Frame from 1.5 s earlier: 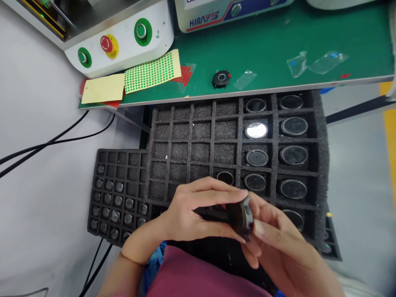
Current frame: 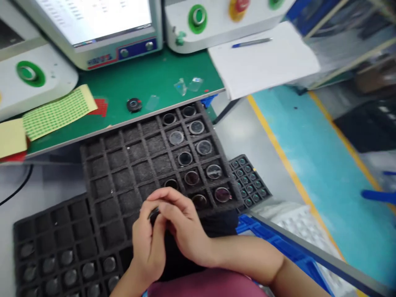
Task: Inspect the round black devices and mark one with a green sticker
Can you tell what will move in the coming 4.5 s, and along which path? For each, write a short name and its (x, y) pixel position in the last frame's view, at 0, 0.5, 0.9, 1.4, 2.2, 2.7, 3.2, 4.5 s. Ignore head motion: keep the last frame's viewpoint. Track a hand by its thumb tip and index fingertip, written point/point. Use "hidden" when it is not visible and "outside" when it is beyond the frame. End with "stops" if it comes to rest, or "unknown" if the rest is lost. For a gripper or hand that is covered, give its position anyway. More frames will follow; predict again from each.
round black watch device: (155, 214) (167, 208) (180, 205) (184, 230) (174, 249) (168, 254) (167, 166) (159, 81)
round black watch device: (134, 105) (134, 105) (134, 105) (134, 105) (134, 105) (134, 105) (134, 105) (118, 96)
left hand: (161, 210)/(169, 207) (170, 200)/(172, 198) (183, 201)/(190, 201) (172, 211)/(192, 220) (149, 235)/(179, 253) (143, 245)/(172, 261) (116, 115)/(154, 137) (116, 85)/(114, 85)
right hand: (158, 208)/(149, 202) (182, 197)/(172, 205) (188, 197)/(173, 195) (184, 254)/(187, 218) (174, 281)/(178, 243) outside/(177, 258) (164, 178)/(184, 155) (148, 79)/(151, 74)

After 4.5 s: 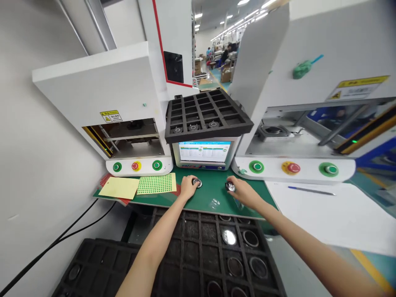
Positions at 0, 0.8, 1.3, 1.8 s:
round black watch device: (272, 130) hidden hidden (255, 170)
right hand: (224, 186)/(226, 182) (262, 160)/(270, 165) (283, 115)/(281, 120) (260, 184)/(260, 179)

